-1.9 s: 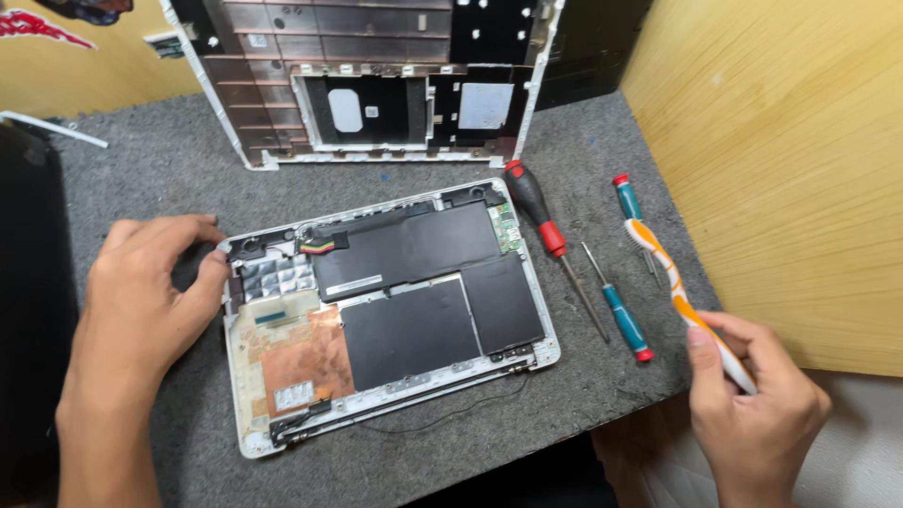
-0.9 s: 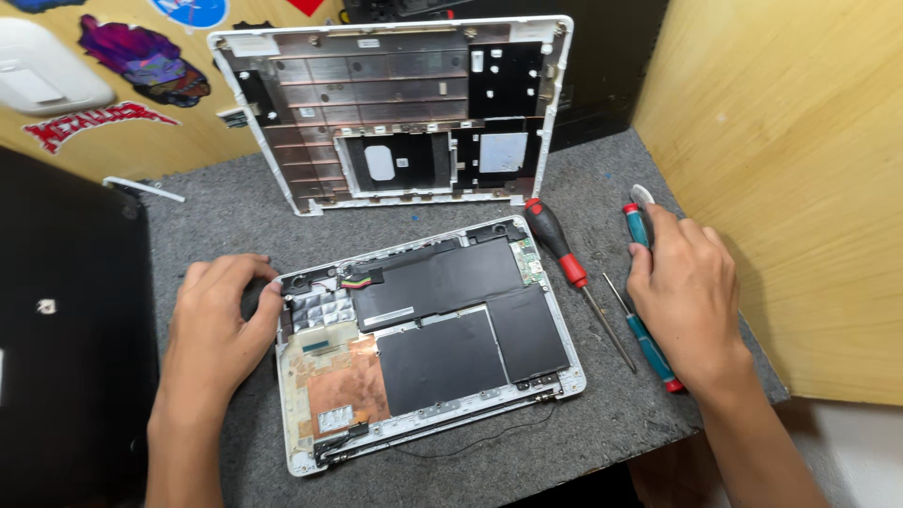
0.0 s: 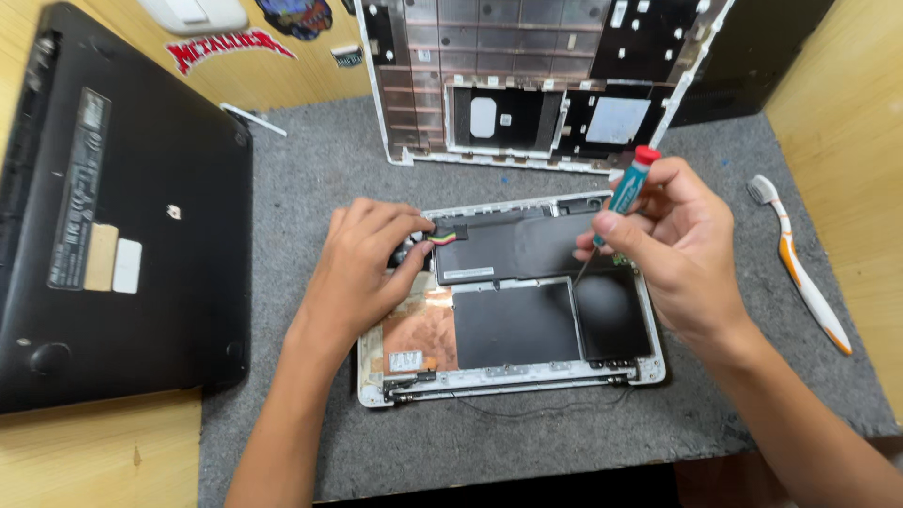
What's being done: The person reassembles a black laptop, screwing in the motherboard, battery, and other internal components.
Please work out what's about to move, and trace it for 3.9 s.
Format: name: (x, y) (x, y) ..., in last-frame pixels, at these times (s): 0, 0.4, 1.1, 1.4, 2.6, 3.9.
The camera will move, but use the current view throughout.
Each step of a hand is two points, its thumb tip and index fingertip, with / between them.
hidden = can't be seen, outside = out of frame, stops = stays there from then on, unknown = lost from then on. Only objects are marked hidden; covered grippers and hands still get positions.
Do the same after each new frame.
teal precision screwdriver with red cap: (617, 210) (601, 222) (525, 243) (520, 248) (511, 254) (479, 255)
left hand: (426, 247)/(429, 235) (431, 250)/(438, 235) (483, 291)/(488, 294) (483, 280)/(489, 283) (465, 252)/(479, 229) (498, 253)/(462, 253)
right hand: (598, 216)/(621, 194) (576, 233)/(606, 206) (502, 252)/(516, 217) (497, 256)/(513, 224) (490, 264)/(503, 239) (484, 279)/(493, 247)

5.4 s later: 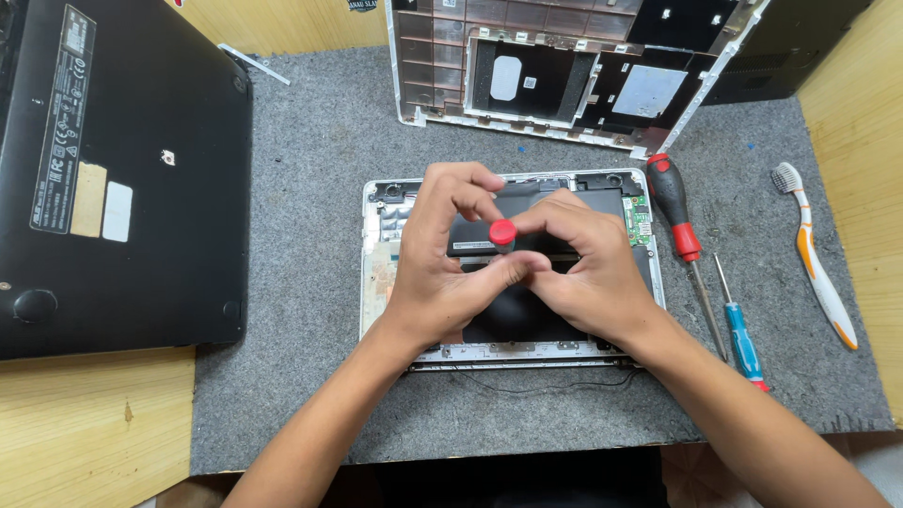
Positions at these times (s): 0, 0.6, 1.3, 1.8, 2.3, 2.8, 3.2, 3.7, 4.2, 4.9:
teal precision screwdriver with red cap: (504, 248) (492, 241) (520, 235) (513, 231) (546, 198) (545, 194) (540, 204) (542, 203) (550, 224) (585, 197)
left hand: (542, 256)/(504, 211) (525, 245)/(533, 171) (528, 256)/(537, 216) (525, 243)/(509, 214) (500, 250)/(517, 232) (497, 252)/(502, 259) (511, 257)/(495, 244) (495, 264)/(504, 255) (468, 223)/(473, 225) (494, 266)/(511, 246)
right hand: (501, 255)/(498, 232) (507, 246)/(507, 239) (505, 254)/(511, 243) (511, 251)/(503, 229) (530, 224)/(535, 204) (532, 222)/(539, 203) (529, 231)/(537, 206) (530, 225)/(548, 208) (527, 242)/(526, 229) (566, 204)/(572, 187)

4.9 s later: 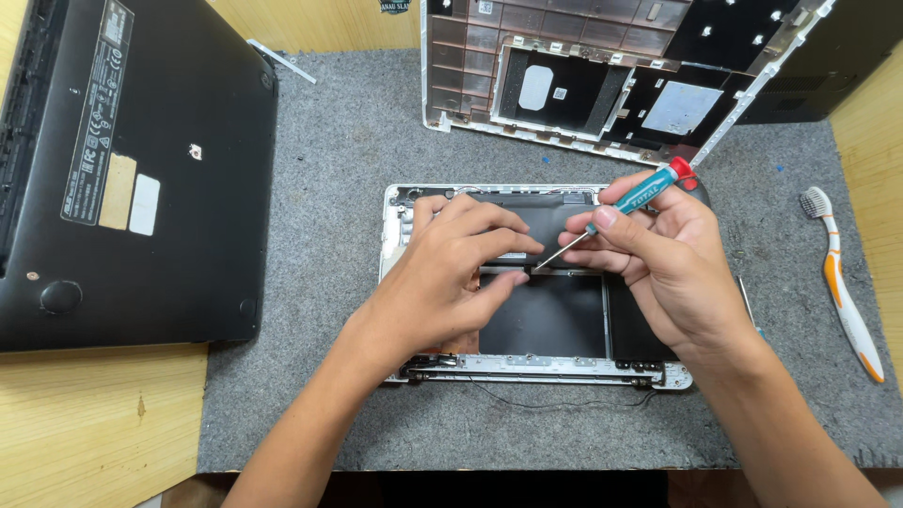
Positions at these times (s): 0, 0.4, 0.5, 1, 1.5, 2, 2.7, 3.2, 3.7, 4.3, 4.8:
teal precision screwdriver with red cap: (617, 212) (623, 211) (622, 214) (610, 235) (617, 238) (607, 241) (597, 242) (592, 155) (479, 130) (483, 129) (462, 152)
left hand: (519, 277)/(538, 257) (541, 265)/(544, 261) (541, 260)/(537, 258) (531, 258)/(519, 260) (524, 250)/(517, 246) (528, 249)/(521, 246) (539, 251)/(530, 244) (462, 204)/(451, 183) (459, 229)/(442, 162) (458, 227)/(445, 175) (436, 213)/(435, 174)
right hand: (598, 218)/(603, 200) (609, 209)/(617, 203) (608, 212)/(617, 210) (594, 236)/(608, 235) (604, 238)/(627, 235) (596, 240)/(621, 236) (587, 242)/(611, 238) (554, 153)/(574, 150) (452, 136)/(462, 118) (457, 137)/(463, 121) (442, 169)/(437, 142)

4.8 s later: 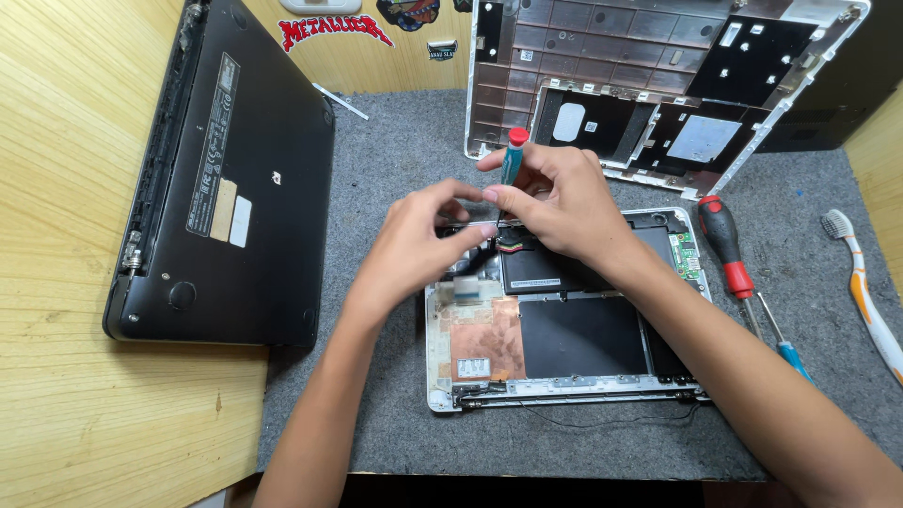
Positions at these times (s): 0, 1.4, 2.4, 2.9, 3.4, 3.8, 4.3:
teal precision screwdriver with red cap: (508, 175) (489, 186) (490, 183) (493, 171) (560, 121) (569, 131) (552, 140)
left hand: (483, 229)/(480, 195) (518, 185)/(516, 164) (521, 180)/(490, 161) (513, 167)/(488, 138) (503, 200)/(511, 183) (497, 183)/(495, 183) (506, 180)/(503, 162)
right hand: (490, 190)/(485, 167) (473, 214)/(471, 198) (482, 202)/(491, 181) (487, 195)/(486, 190) (538, 128)/(539, 116) (539, 123)/(555, 122) (519, 136)/(536, 137)

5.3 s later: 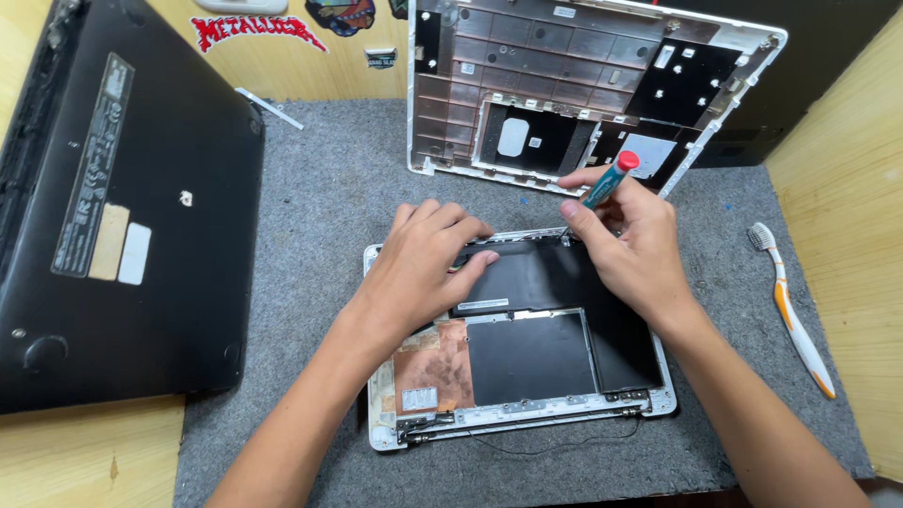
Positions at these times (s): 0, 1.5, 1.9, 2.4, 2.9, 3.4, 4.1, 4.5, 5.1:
teal precision screwdriver with red cap: (598, 193) (589, 185) (571, 178) (595, 191) (602, 210) (586, 191) (584, 193) (607, 190) (594, 195)
left hand: (486, 255)/(487, 238) (608, 173)/(611, 156) (595, 161)/(575, 163) (620, 195)/(586, 195) (626, 201)/(638, 194) (604, 191)/(607, 179) (603, 202)/(602, 175) (607, 200)/(614, 175) (618, 209)/(615, 170)
right hand: (567, 199)/(565, 175) (571, 196)/(592, 183) (567, 192)/(565, 197) (573, 211)/(571, 203) (572, 227)/(577, 229) (577, 194)/(563, 209) (573, 205)/(568, 200) (574, 205)/(571, 198) (580, 205)/(575, 199)

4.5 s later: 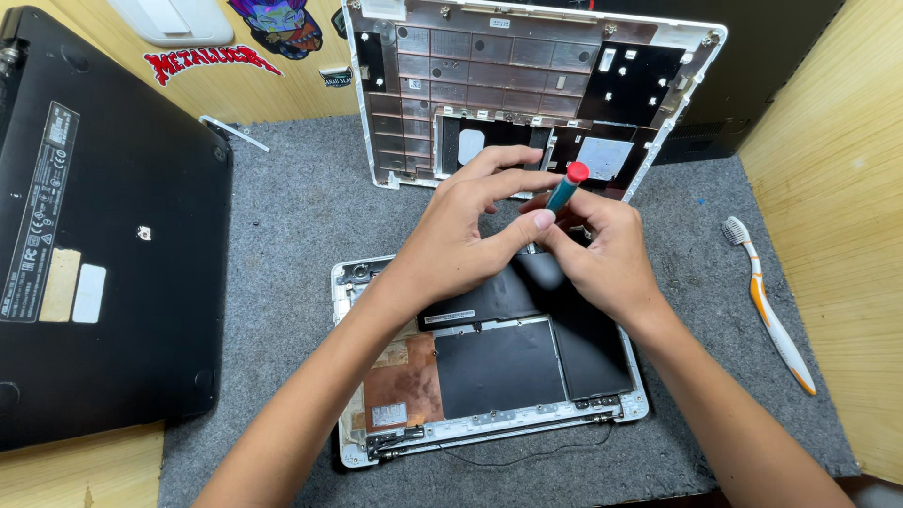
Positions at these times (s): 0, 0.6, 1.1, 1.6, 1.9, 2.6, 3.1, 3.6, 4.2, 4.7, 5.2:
teal precision screwdriver with red cap: (556, 202) (542, 207) (543, 206) (559, 195) (551, 196) (552, 192) (546, 211) (545, 200) (578, 182) (614, 173) (632, 177)
left hand: (549, 214)/(557, 187) (563, 222)/(560, 182) (557, 209)/(545, 183) (507, 235)/(525, 223) (510, 241)/(523, 231) (548, 187)/(569, 142) (567, 223)/(587, 176) (552, 203)/(567, 162) (523, 190)/(538, 170) (534, 219)/(541, 220) (538, 201)/(541, 198)
right hand: (528, 217)/(525, 209) (533, 216)/(527, 211) (532, 216)/(526, 218) (545, 207)/(532, 191) (539, 210)/(526, 194) (546, 208)/(534, 203) (527, 215)/(520, 208) (521, 217)/(505, 193) (554, 199)/(543, 185) (584, 181)/(580, 168) (593, 170)/(597, 175)

